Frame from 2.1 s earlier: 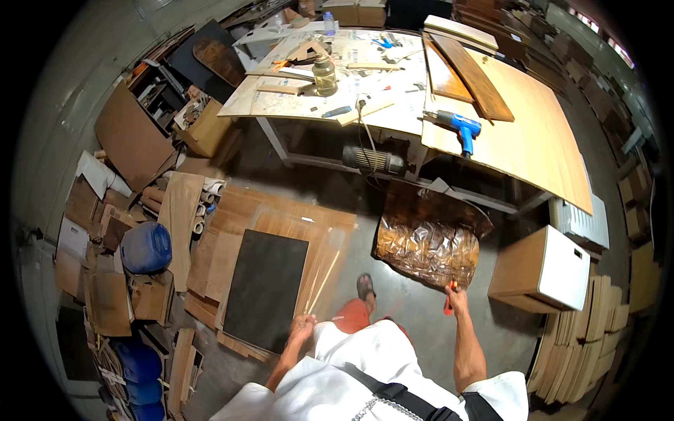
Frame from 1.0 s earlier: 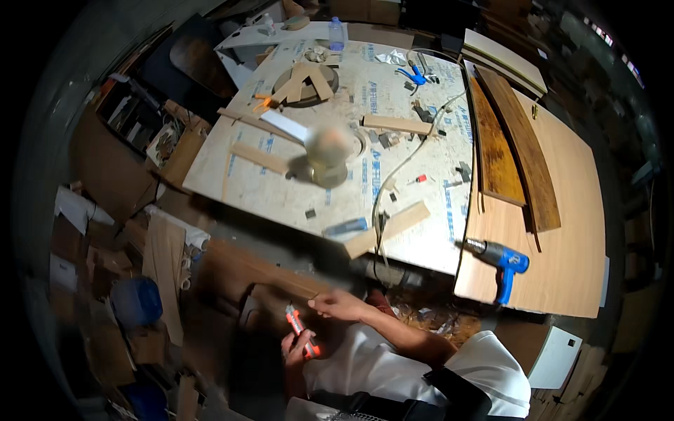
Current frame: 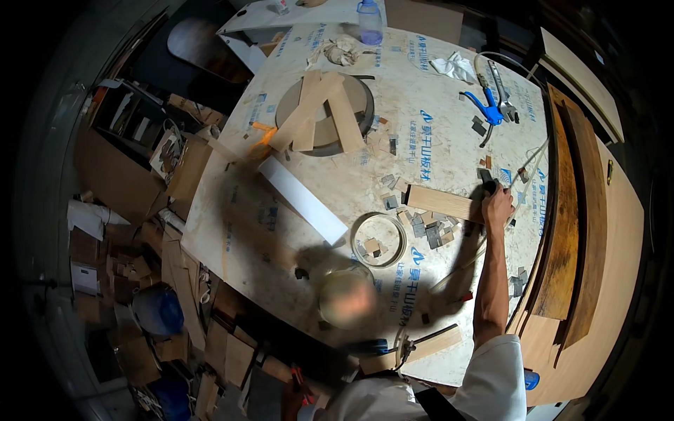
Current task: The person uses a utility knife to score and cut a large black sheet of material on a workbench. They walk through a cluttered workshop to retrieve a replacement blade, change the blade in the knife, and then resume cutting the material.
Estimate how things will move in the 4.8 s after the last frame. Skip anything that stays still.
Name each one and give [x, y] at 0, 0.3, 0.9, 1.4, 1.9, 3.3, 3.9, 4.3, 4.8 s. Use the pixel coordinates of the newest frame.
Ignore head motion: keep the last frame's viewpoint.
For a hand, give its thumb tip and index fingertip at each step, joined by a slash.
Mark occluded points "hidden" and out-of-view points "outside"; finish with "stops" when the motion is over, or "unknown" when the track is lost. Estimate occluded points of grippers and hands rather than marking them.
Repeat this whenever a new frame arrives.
orange utility knife: [301, 385] [302, 389] [304, 393] [306, 394] [308, 398] [324, 380] [330, 376] [310, 363] [248, 332]
flat black blade case: [488, 181] [479, 178] [438, 231] [470, 246] [519, 271] [464, 307] stops
light wooden slat: [447, 203] [442, 203] [438, 212] [464, 254] [496, 269] [508, 272] stops
left hand: [305, 382]/[304, 383] [305, 386]/[305, 389] [309, 391]/[308, 396] [311, 393]/[309, 395] [314, 399]/[313, 398] [331, 383]/[327, 378] [336, 379]/[331, 375] [319, 364]/[315, 362] [250, 333]/[251, 334]
right hand: [486, 192]/[497, 184] [478, 189]/[484, 186] [445, 241]/[460, 219] [468, 246]/[478, 248] [513, 271]/[523, 270] [443, 346]/[456, 328] [447, 344]/[461, 326] [447, 339]/[466, 318] [460, 353]/[481, 336]

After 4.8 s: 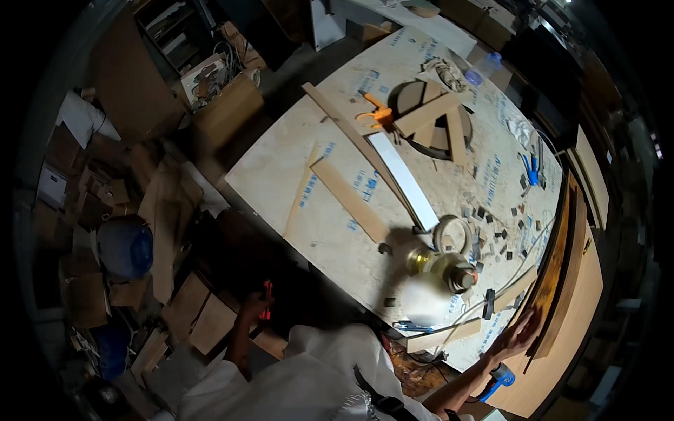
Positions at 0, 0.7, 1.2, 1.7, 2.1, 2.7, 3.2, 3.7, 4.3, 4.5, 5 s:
orange utility knife: [266, 299] [230, 267] [199, 209] [198, 149] [213, 121] [210, 86] [225, 67] [233, 82] [240, 66] [227, 59] [198, 45]
left hand: [270, 301]/[267, 302] [235, 265]/[232, 270] [203, 208]/[204, 212] [201, 148]/[195, 153] [216, 121]/[210, 124] [211, 83]/[206, 91] [230, 62]/[227, 70] [235, 77]/[238, 81] [241, 64]/[244, 65] [245, 60]/[247, 61] [201, 42]/[202, 46]
right hand: [527, 312]/[534, 304] [351, 247]/[354, 232] [311, 199]/[333, 186] [300, 188]/[328, 182] [306, 191]/[329, 189] [289, 114]/[297, 114] [333, 32]/[335, 37] [296, 2]/[297, 3] [237, 10]/[237, 11] outside outside

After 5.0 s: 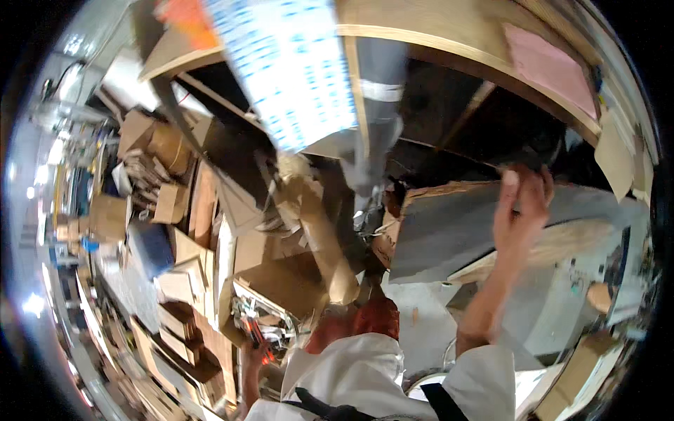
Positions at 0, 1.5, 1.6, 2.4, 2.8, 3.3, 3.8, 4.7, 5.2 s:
orange utility knife: [259, 340] [255, 339] [256, 337] [260, 316] [386, 342] [309, 321] [372, 135] [458, 313] [490, 386]
large black board: [484, 226] [511, 237] [514, 239] [553, 241] [502, 281] [525, 254] [500, 236] [591, 303] [518, 336]
oval brown wooden panel: [542, 249] hidden hidden [557, 253] [540, 246] [531, 227] [529, 232] [523, 251] hidden
left hand: [265, 340]/[264, 341] [265, 342]/[261, 345] [265, 342]/[261, 345] [271, 318]/[268, 316] [413, 359]/[426, 340] [331, 320]/[338, 294] [390, 140]/[371, 113] [463, 320]/[471, 301] [490, 373]/[495, 362]
right hand: [513, 176]/[518, 169] [520, 241]/[505, 246] [516, 243]/[504, 247] [491, 239]/[502, 244] [509, 199]/[512, 172] [460, 172]/[466, 141] [473, 203]/[483, 181] [620, 280]/[625, 271] [564, 184]/[563, 182]

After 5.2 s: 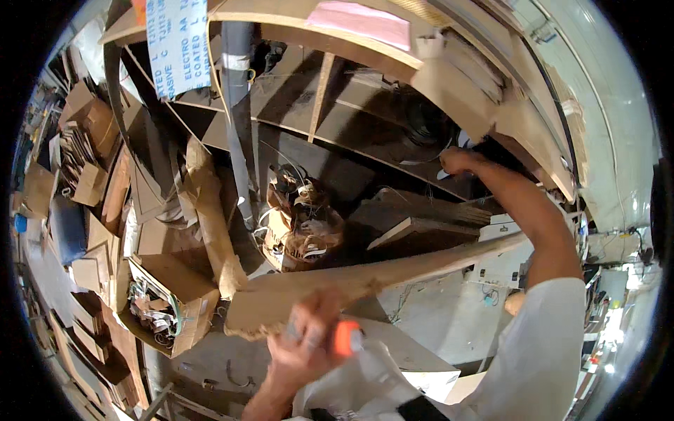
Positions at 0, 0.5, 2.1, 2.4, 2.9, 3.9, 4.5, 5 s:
orange utility knife: [339, 338] [343, 388] [356, 299] [344, 210] [254, 192] outside [88, 394] hidden
steel snap-off blade: hidden hidden [372, 156] [407, 115] [352, 325] outside [78, 381] hidden
large black board: [369, 279] [346, 301] [380, 274] [405, 252] [359, 276] hidden hidden hidden
oval brown wooden panel: hidden hidden [443, 290] [433, 302] [399, 340] hidden hidden hidden
left hand: [340, 325]/[333, 300] [335, 357]/[330, 332] [342, 309]/[333, 281] [341, 245]/[322, 217] [276, 199]/[269, 181] outside [84, 388]/[87, 390] unknown
right hand: [448, 168]/[448, 168] [439, 166]/[434, 163] [382, 150]/[382, 153] [459, 105]/[433, 103] [500, 329]/[492, 274] outside [74, 378]/[71, 367] unknown

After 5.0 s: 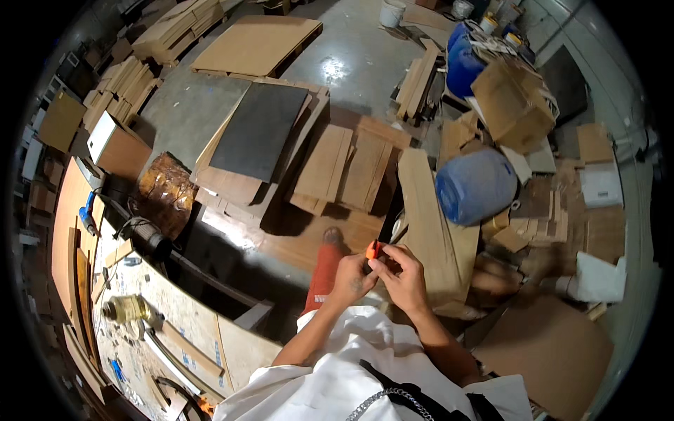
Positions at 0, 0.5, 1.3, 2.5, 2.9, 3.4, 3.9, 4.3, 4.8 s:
orange utility knife: [372, 254] [355, 131] [385, 7] outside outside outside [325, 1] stops
steel snap-off blade: [397, 237] [388, 113] [392, 9] outside hidden hidden hidden hidden hidden
small black knife slider: hidden hidden hidden [383, 30] [376, 21] [371, 69] [371, 69] [368, 73] [368, 47]
left hand: [383, 263]/[378, 259] [372, 124]/[374, 133] [393, 9]/[386, 16] outside outside [329, 0]/[329, 1] [322, 13]/[321, 14] [330, 16]/[329, 16] [323, 7]/[321, 8]
right hand: [373, 262]/[380, 247] [384, 115]/[371, 122] [397, 7]/[385, 8] outside outside [357, 40]/[356, 42] [365, 101]/[367, 104] [356, 100]/[358, 103] [355, 73]/[355, 74]

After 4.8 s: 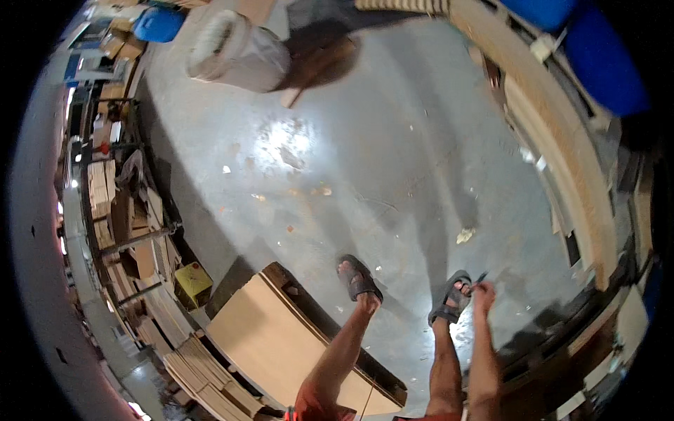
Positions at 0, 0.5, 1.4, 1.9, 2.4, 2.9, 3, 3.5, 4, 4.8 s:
orange utility knife: [290, 415] [139, 399] hidden hidden hidden hidden hidden hidden [57, 76] [64, 74]
small black knife slider: [479, 280] [290, 266] hidden hidden hidden hidden hidden [62, 65] [65, 65] [69, 64]
left hand: [306, 419]/outside [132, 393]/[145, 398] unknown
right hand: [476, 285]/[478, 285] [121, 402]/[119, 397] unknown

